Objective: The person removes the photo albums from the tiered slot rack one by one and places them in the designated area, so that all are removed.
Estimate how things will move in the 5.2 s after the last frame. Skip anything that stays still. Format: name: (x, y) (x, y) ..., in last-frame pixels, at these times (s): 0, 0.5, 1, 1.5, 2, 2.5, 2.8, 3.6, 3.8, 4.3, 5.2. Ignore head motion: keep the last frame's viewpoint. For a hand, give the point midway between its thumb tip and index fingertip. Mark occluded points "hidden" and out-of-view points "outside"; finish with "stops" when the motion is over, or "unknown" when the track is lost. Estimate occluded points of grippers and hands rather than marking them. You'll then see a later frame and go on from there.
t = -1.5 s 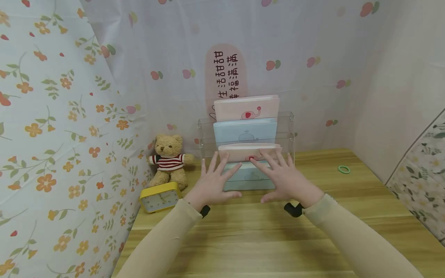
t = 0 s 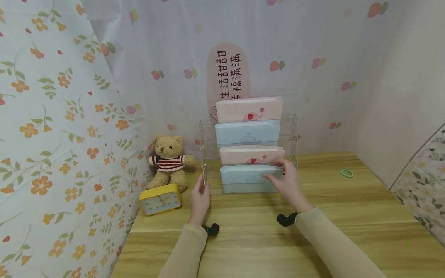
blue whale photo album: (251, 178) (250, 179) (249, 178) (243, 179) (246, 203) (249, 204) (250, 212) (253, 234) stops
right hand: (272, 169) (266, 171) (266, 171) (265, 171) (265, 189) (266, 191) (264, 196) (264, 215) (264, 216) (263, 219) (273, 179)

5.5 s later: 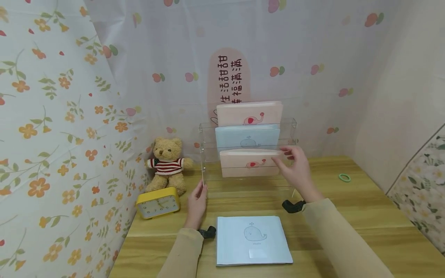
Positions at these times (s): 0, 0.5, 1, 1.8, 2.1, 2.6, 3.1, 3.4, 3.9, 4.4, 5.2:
blue whale photo album: (252, 240) (252, 240) (252, 240) (252, 240) (252, 240) (252, 240) (252, 240) (252, 240) (252, 240) (252, 246) (252, 259)
pink elephant photo album: (251, 164) (251, 164) (250, 164) (249, 160) (247, 157) (248, 182) (249, 196) (251, 196) (250, 198) (250, 202) (249, 213)
right hand: (279, 155) (266, 153) (264, 155) (265, 152) (268, 149) (266, 170) (264, 183) (264, 184) (263, 185) (262, 188) (261, 198)

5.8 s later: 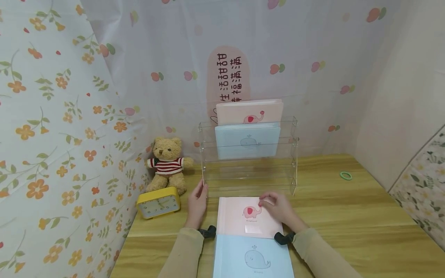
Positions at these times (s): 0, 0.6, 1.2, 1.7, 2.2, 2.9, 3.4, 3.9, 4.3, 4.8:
right hand: (261, 202) (262, 203) (262, 204) (269, 198) (278, 156) (276, 128) (265, 126) (259, 129) stops

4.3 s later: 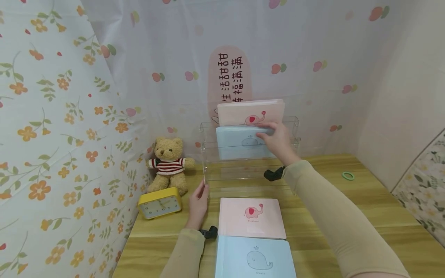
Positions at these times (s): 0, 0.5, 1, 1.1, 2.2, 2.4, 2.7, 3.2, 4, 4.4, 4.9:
blue whale photo album: (248, 142) (246, 139) (250, 133) (253, 135) (326, 173) (335, 176) (342, 176) (338, 175) (322, 178) (319, 178) (316, 181)
right hand: (260, 130) (260, 128) (270, 125) (275, 128) (359, 173) (370, 178) (378, 177) (365, 173) (341, 168) (342, 173) (341, 183)

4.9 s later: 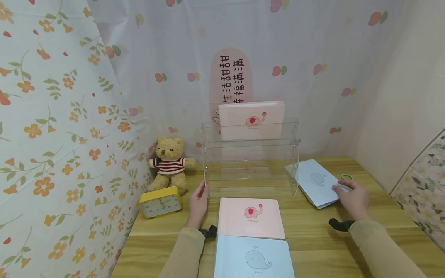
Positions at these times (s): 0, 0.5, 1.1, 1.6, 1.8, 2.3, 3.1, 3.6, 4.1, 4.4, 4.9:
pink elephant photo album: (252, 120) (252, 120) (252, 120) (252, 120) (252, 120) (252, 120) (251, 121) (251, 122) (250, 121) (249, 117) (258, 112)
right hand: (340, 185) (333, 192) (333, 194) (335, 187) (318, 173) (294, 126) (273, 101) (269, 104) (268, 107) (269, 103) (283, 99)

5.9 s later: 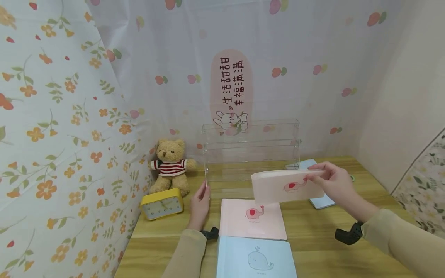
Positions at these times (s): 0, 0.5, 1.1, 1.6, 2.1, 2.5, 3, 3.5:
pink elephant photo album: (289, 187) (303, 201) (318, 208) (323, 216) (328, 229) (330, 237) (331, 242) (329, 242)
right hand: (310, 173) (323, 189) (335, 196) (339, 202) (341, 210) (341, 217) (338, 225) (337, 225)

